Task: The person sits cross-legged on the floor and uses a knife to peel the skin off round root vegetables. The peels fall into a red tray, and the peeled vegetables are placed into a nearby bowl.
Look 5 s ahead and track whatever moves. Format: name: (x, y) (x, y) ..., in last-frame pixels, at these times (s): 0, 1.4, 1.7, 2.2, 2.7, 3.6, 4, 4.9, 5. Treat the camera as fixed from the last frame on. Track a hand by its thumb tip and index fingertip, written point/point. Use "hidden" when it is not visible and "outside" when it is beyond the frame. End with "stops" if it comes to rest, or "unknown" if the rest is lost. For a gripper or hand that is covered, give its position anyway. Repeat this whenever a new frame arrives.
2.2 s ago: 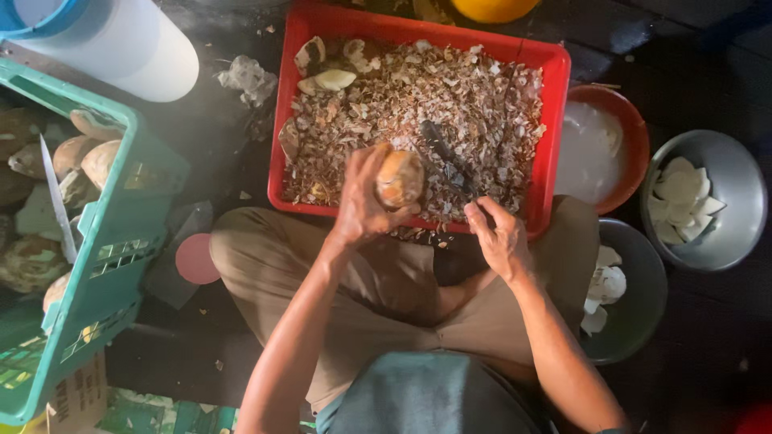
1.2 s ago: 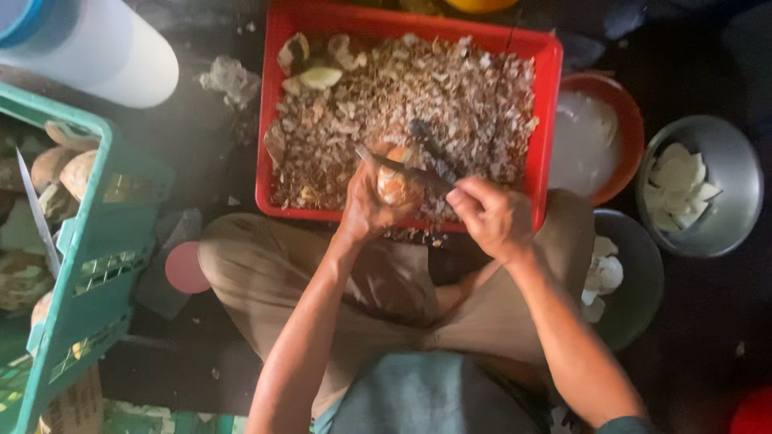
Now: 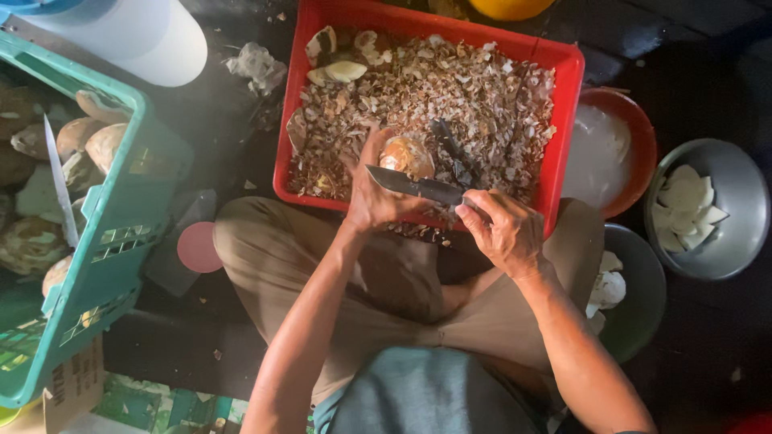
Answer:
round brown-and-white vegetable: (407, 165) (404, 164) (408, 162) (412, 165) (407, 164) (417, 170) (417, 166) (415, 175) (419, 177)
large broad-bladed knife: (432, 190) (440, 174) (433, 169) (467, 162) (428, 169) (478, 172) (427, 181) (464, 153) (459, 148)
left hand: (430, 204)/(385, 133) (426, 186)/(390, 132) (426, 186)/(400, 141) (436, 191)/(386, 131) (432, 183)/(410, 146) (437, 203)/(403, 131) (437, 189)/(409, 140) (436, 194)/(407, 141) (436, 198)/(408, 141)
right hand: (459, 208)/(469, 198) (466, 189)/(476, 184) (457, 191)/(465, 190) (486, 178)/(487, 185) (454, 181)/(464, 174) (492, 177)/(490, 188) (457, 200)/(464, 195) (485, 171)/(487, 185) (485, 174)/(487, 184)

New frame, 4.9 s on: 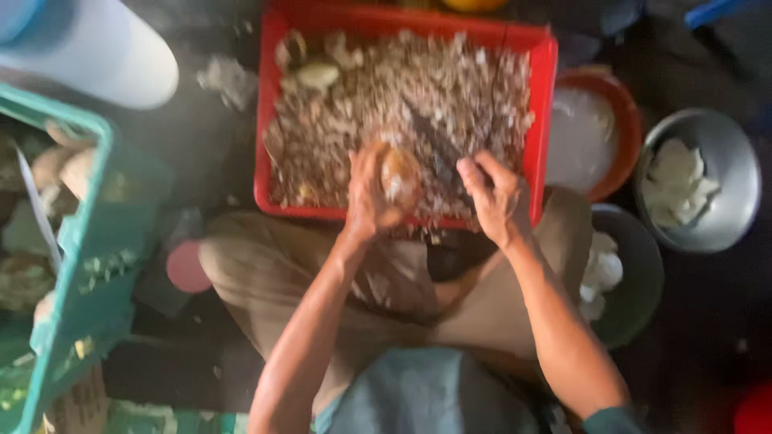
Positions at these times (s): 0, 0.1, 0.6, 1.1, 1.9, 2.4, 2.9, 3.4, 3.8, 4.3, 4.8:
large broad-bladed knife: (444, 148) (437, 144) (418, 156) (406, 162) (416, 174) (432, 145) (412, 185) (412, 174) (412, 183) (412, 166) (439, 165)
left hand: (420, 191)/(385, 141) (421, 195)/(386, 141) (418, 188)/(385, 145) (417, 188)/(400, 151) (419, 181)/(385, 140) (420, 177)/(369, 137) (416, 191)/(374, 141) (417, 191)/(374, 143) (416, 195)/(376, 144) (416, 194)/(386, 149) (408, 200)/(372, 142)
right hand: (466, 165)/(470, 178) (465, 169)/(470, 178) (436, 174)/(442, 173) (429, 183)/(439, 183) (441, 198)/(447, 203) (453, 170)/(456, 181) (438, 199)/(453, 190) (442, 191)/(457, 181) (438, 193)/(453, 182) (447, 177)/(456, 171) (461, 183)/(466, 188)

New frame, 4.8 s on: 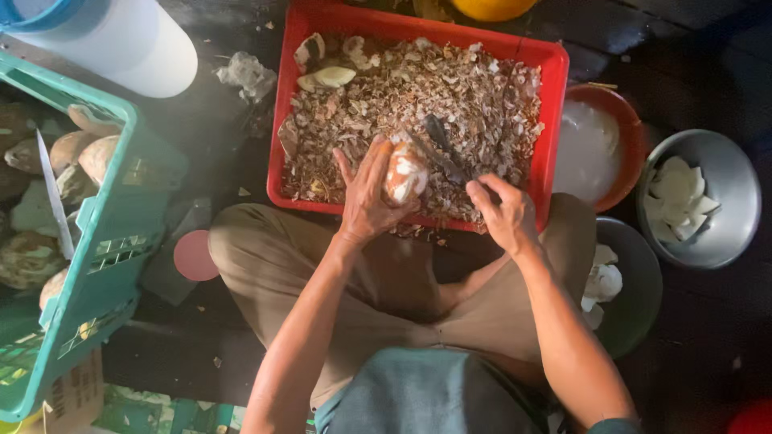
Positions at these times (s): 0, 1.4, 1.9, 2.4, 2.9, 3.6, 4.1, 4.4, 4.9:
large broad-bladed knife: (449, 168) (423, 184) (468, 141) (468, 151) (409, 188) (486, 115) (494, 127) stops
small dark paring knife: (445, 145) (445, 145) (445, 145) (445, 145) (445, 145) (445, 145) (445, 145) (445, 145) (437, 159)
left hand: (416, 200)/(384, 141) (425, 196)/(380, 139) (421, 196)/(382, 141) (418, 193)/(386, 138) (421, 196)/(390, 141) (422, 203)/(378, 140) (423, 192)/(383, 148) (431, 197)/(394, 147) (434, 203)/(396, 142)
right hand: (470, 185)/(474, 191) (452, 200)/(460, 194) (484, 159)/(491, 158) (484, 165)/(490, 165) (439, 195)/(454, 183) (495, 158)/(511, 142) (453, 184)/(467, 155) (466, 184)/(478, 157) (450, 184)/(449, 169)

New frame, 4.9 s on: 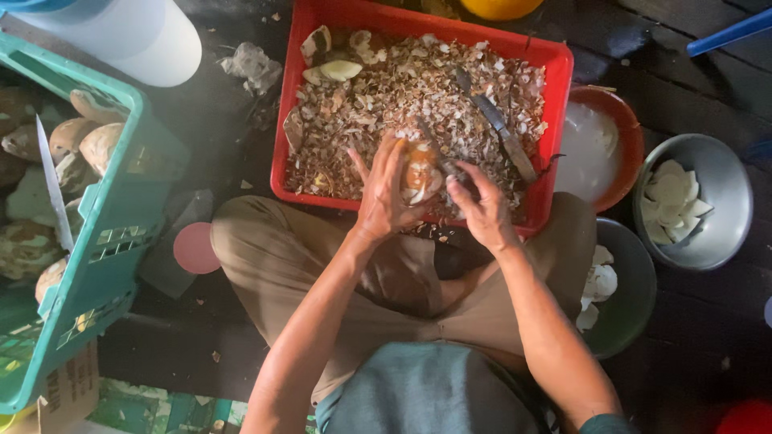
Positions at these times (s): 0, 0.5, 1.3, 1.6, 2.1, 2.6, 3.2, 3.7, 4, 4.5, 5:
round brown-and-white vegetable: (417, 171) (411, 169) (410, 164) (404, 169) (400, 168) (406, 176) (403, 173) (411, 164) (405, 158) (407, 168) (408, 160)
small dark paring knife: (442, 157) (434, 150) (420, 138) hidden hidden hidden (439, 148) (444, 138) (437, 141) (421, 157) (427, 146)
left hand: (436, 201)/(400, 140) (431, 177)/(398, 135) (435, 183)/(397, 138) (431, 186)/(400, 141) (426, 192)/(390, 142) (424, 197)/(385, 132) (427, 189)/(385, 143) (422, 187)/(403, 138) (433, 175)/(395, 126) (429, 190)/(422, 130) (429, 172)/(402, 137)
right hand: (452, 183)/(451, 168) (426, 167)/(426, 158) (407, 156)/(408, 153) (422, 153)/(420, 151) (427, 160)/(424, 157) (432, 144)/(427, 143) (435, 156)/(432, 153) (424, 151)/(417, 146) (431, 153)/(429, 148) (425, 166)/(421, 167) (428, 157)/(422, 156)

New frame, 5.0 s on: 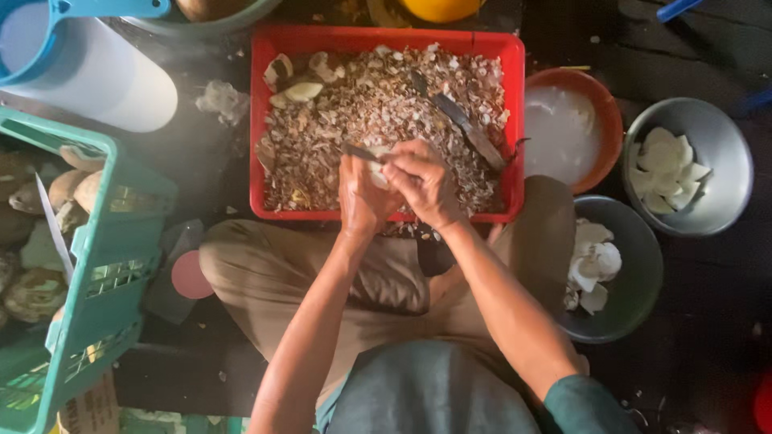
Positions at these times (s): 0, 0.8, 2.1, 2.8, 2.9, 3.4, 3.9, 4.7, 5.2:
small dark paring knife: (374, 157) (416, 157) (413, 157) (408, 156) (411, 157) hidden hidden (391, 152) (384, 155)
left hand: (402, 180)/(370, 151) (397, 215)/(368, 139) (399, 204)/(349, 141) (397, 204)/(369, 142) (402, 207)/(362, 142) (400, 193)/(373, 153) (397, 191)/(375, 161) (397, 188)/(361, 145) (393, 193)/(363, 134)
right hand: (393, 166)/(390, 166) (421, 164)/(416, 159) (422, 167)/(417, 166) (422, 168)/(416, 165) (423, 165)/(418, 163) (373, 153)/(369, 152) (377, 159)/(374, 154) (398, 170)/(394, 170) (399, 164)/(397, 160)

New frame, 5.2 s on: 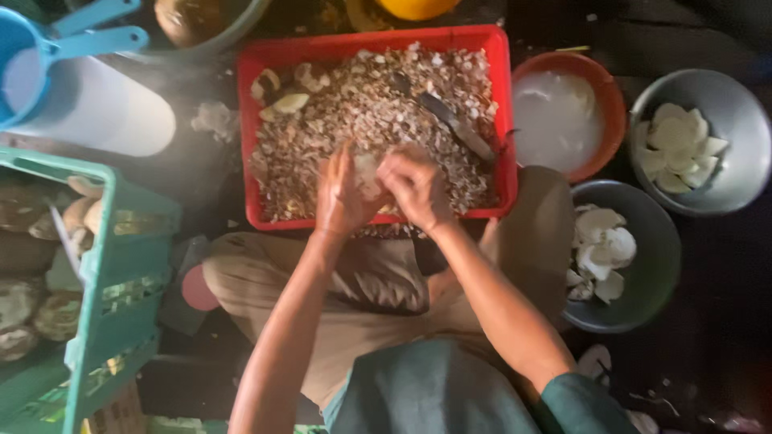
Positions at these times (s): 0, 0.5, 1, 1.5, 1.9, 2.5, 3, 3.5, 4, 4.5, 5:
small dark paring knife: (370, 160) (361, 165) (408, 154) (392, 161) (397, 152) hidden hidden (369, 162) (373, 158) (377, 153) (402, 154)
left hand: (385, 196)/(347, 140) (387, 183)/(351, 147) (379, 188)/(353, 140) (366, 188)/(361, 146) (382, 195)/(339, 153) (382, 181)/(353, 160) (386, 189)/(361, 158) (394, 180)/(357, 151) (391, 194)/(349, 147) (393, 190)/(363, 164) (377, 203)/(358, 146)
right hand: (385, 166)/(384, 162) (376, 172)/(372, 166) (412, 156)/(407, 152) (404, 169)/(400, 165) (400, 162)/(396, 161) (366, 166)/(365, 161) (372, 168)/(366, 167) (385, 168)/(385, 163) (387, 162)/(383, 159) (379, 165)/(375, 159) (410, 162)/(406, 160)

